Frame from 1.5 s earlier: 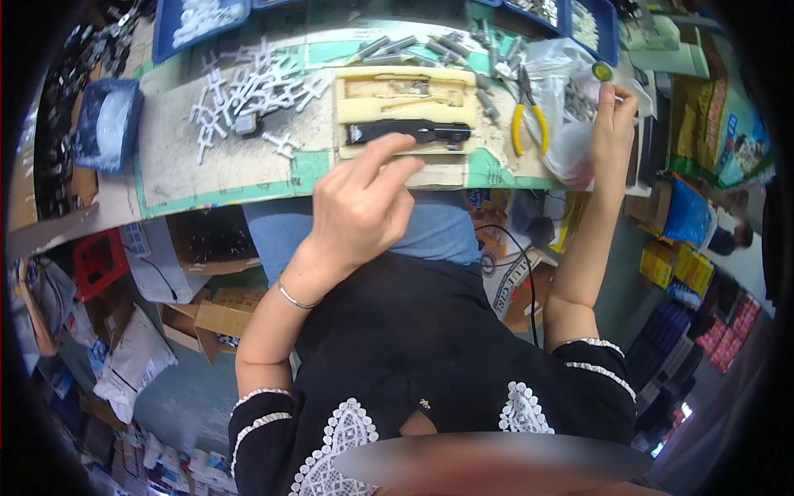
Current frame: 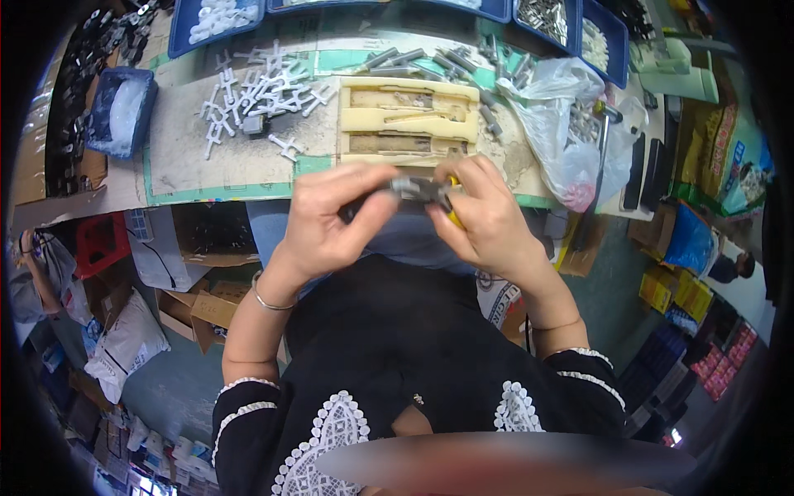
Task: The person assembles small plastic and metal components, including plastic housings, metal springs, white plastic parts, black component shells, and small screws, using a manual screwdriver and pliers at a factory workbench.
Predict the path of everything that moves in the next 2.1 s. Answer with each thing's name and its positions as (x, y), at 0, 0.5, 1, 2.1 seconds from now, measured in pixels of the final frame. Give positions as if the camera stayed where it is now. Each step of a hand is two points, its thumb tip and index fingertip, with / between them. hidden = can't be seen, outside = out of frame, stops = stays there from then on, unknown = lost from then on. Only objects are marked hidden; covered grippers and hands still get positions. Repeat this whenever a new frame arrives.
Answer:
black housing assembly with metal parts: (399, 190) (230, 243) hidden hidden
yellow-handled pliers: (452, 202) (527, 128) stops
black plastic shell: hidden hidden outside (393, 140)
small gray block component: (254, 124) (254, 124) hidden (303, 138)
left hand: (387, 194)/(391, 167) (236, 251)/(236, 231) (262, 133)/(257, 124) (293, 147)/(292, 124)
right hand: (429, 216)/(452, 211) (518, 149)/(541, 143) outside (441, 158)/(438, 153)

